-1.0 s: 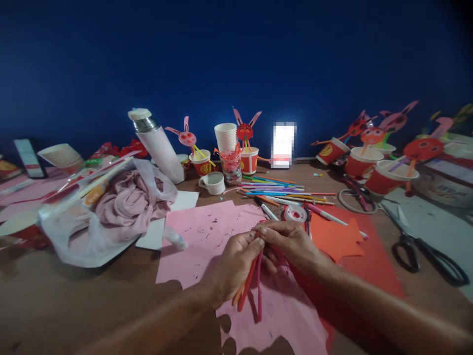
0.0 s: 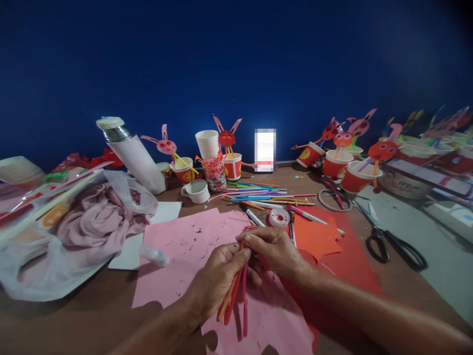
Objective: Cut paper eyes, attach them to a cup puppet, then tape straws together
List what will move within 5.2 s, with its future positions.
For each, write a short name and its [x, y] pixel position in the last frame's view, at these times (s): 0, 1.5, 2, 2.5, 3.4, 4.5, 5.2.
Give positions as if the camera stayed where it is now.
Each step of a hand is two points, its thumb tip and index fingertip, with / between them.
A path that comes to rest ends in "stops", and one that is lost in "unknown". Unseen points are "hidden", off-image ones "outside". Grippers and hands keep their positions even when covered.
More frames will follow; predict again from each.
bundle of orange, red and pink straws: [237, 286] [201, 293] [196, 275] [230, 253] [232, 231] [234, 225] [236, 227]
roll of clear tape: [279, 218] [279, 218] [279, 218] [279, 218] [252, 215] [247, 214] [249, 224]
left hand: [256, 248]/[262, 263] [217, 255]/[223, 268] [213, 242]/[218, 253] [244, 227]/[248, 239] [240, 215]/[245, 226] [232, 216]/[239, 227] [240, 225]/[251, 241]

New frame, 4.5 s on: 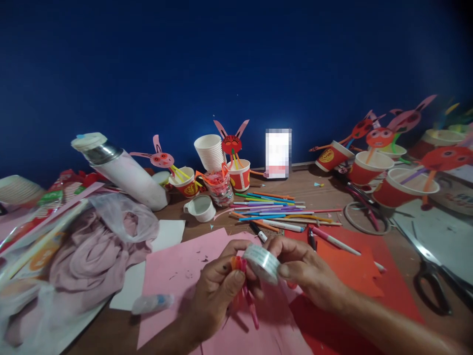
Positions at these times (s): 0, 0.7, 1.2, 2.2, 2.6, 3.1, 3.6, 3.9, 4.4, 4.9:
bundle of orange, red and pink straws: [245, 284] [249, 288] [249, 284] [247, 283] [245, 278] [249, 280] [256, 288] [254, 283] [256, 294] [251, 285]
roll of clear tape: [262, 264] [266, 277] [267, 274] [266, 271] [265, 269] [266, 269] [264, 271] [265, 270] [264, 274] [262, 268]
left hand: [243, 271]/[253, 283] [254, 292]/[269, 307] [252, 292]/[268, 304] [251, 288]/[266, 298] [247, 283]/[263, 294] [253, 288]/[267, 297] [259, 294]/[272, 299] [253, 292]/[267, 300] [257, 296]/[269, 300] [248, 286]/[262, 294]
right hand: [279, 270]/[276, 272] [275, 278]/[280, 286] [282, 279]/[277, 282] [288, 281]/[279, 278] [287, 280]/[277, 276] [286, 275]/[280, 278] [280, 278]/[275, 284] [275, 273]/[274, 279] [274, 272]/[276, 281] [275, 268]/[272, 274]

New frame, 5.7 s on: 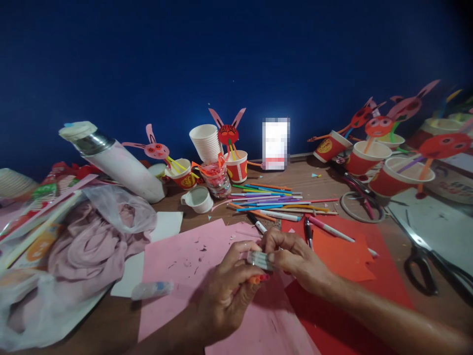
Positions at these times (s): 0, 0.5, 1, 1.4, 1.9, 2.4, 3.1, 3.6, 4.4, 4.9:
bundle of orange, red and pink straws: [257, 280] [262, 282] [267, 286] [266, 283] [261, 277] [265, 279] [245, 275] [248, 263] [250, 276] [241, 282]
roll of clear tape: [260, 260] [256, 254] [260, 262] [259, 260] [259, 259] [262, 260] [255, 251] [260, 254] [261, 253] [252, 244]
left hand: [255, 281]/[270, 279] [256, 283]/[270, 272] [257, 288]/[272, 274] [256, 285]/[270, 274] [255, 277]/[270, 273] [256, 279]/[267, 277] [246, 259]/[259, 269] [251, 264]/[265, 277] [251, 263]/[261, 275] [239, 244]/[244, 253]
right hand: [271, 258]/[274, 262] [273, 249]/[262, 245] [273, 265]/[268, 259] [274, 267]/[267, 257] [270, 264]/[276, 259] [270, 263]/[267, 258] [273, 259]/[261, 243] [273, 264]/[267, 249] [274, 266]/[270, 249] [263, 256]/[255, 236]

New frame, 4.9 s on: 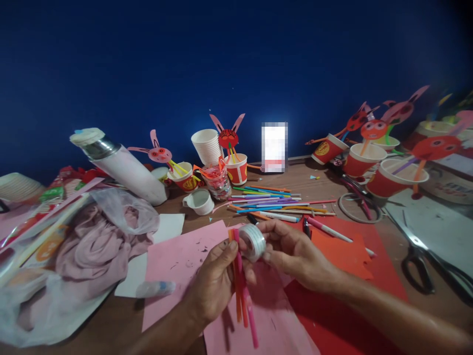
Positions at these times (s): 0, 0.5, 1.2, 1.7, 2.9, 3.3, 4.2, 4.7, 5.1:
bundle of orange, red and pink straws: [241, 279] [252, 270] [244, 275] [254, 273] [244, 279] [249, 280] [248, 280] [246, 279] [249, 269]
roll of clear tape: [251, 243] [259, 251] [255, 248] [261, 257] [252, 243] [259, 249] [258, 249] [252, 242] [260, 249]
left hand: [239, 243]/[244, 252] [258, 261]/[267, 272] [243, 253]/[247, 262] [256, 270]/[264, 283] [243, 244]/[248, 253] [251, 252]/[257, 265] [251, 251]/[255, 261] [246, 242]/[253, 250] [256, 253]/[260, 265]
right hand: [261, 254]/[254, 235] [264, 245]/[262, 249] [267, 254]/[261, 241] [272, 254]/[269, 249] [263, 252]/[257, 239] [268, 248]/[268, 245] [267, 248]/[266, 245] [261, 250]/[257, 237] [263, 245]/[260, 246]

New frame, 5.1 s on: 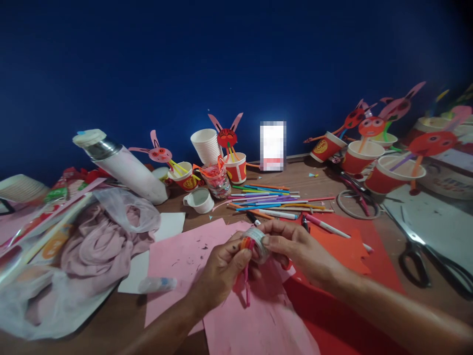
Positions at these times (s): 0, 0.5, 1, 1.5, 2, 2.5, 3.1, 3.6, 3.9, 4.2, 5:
bundle of orange, red and pink straws: [247, 264] [244, 272] [246, 274] [245, 273] [246, 273] [246, 274] [246, 273] [245, 275] [243, 276] [246, 278] [247, 278]
left hand: [254, 249]/[258, 260] [248, 244]/[251, 254] [250, 249]/[254, 257] [249, 251]/[254, 259] [248, 252]/[254, 259] [248, 250]/[253, 258] [249, 250]/[255, 257] [249, 249]/[253, 259] [246, 245]/[253, 255] [248, 251]/[252, 262] [250, 259]/[255, 268]
right hand: [260, 241]/[257, 241] [264, 245]/[261, 237] [273, 253]/[266, 243] [267, 252]/[263, 244] [267, 257]/[264, 245] [267, 262]/[265, 244] [268, 265]/[265, 245] [267, 260]/[264, 245] [263, 253]/[261, 243] [265, 253]/[264, 244] [269, 266]/[266, 248]

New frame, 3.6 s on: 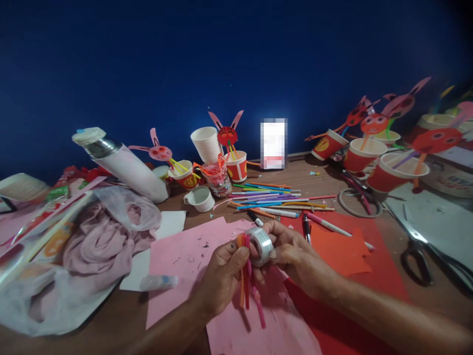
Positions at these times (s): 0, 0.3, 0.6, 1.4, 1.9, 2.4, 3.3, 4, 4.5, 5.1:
bundle of orange, red and pink straws: [246, 273] [244, 274] [247, 276] [249, 277] [248, 277] [246, 276] hidden [254, 268] [255, 268] [257, 274]
roll of clear tape: [259, 247] [254, 243] [258, 248] [262, 251] [261, 252] [259, 250] [263, 252] [263, 258] [264, 259] [265, 264]
left hand: [250, 248]/[254, 257] [247, 243]/[254, 253] [249, 250]/[253, 260] [251, 257]/[256, 266] [249, 257]/[256, 268] [247, 254]/[250, 263] unknown
right hand: [269, 258]/[265, 243] [264, 251]/[262, 241] [266, 251]/[265, 243] [270, 265]/[267, 246] [273, 263]/[268, 248] [271, 259]/[267, 247] [266, 243]/[265, 242] [275, 259]/[267, 250] [274, 254]/[270, 251] [277, 262]/[268, 254]

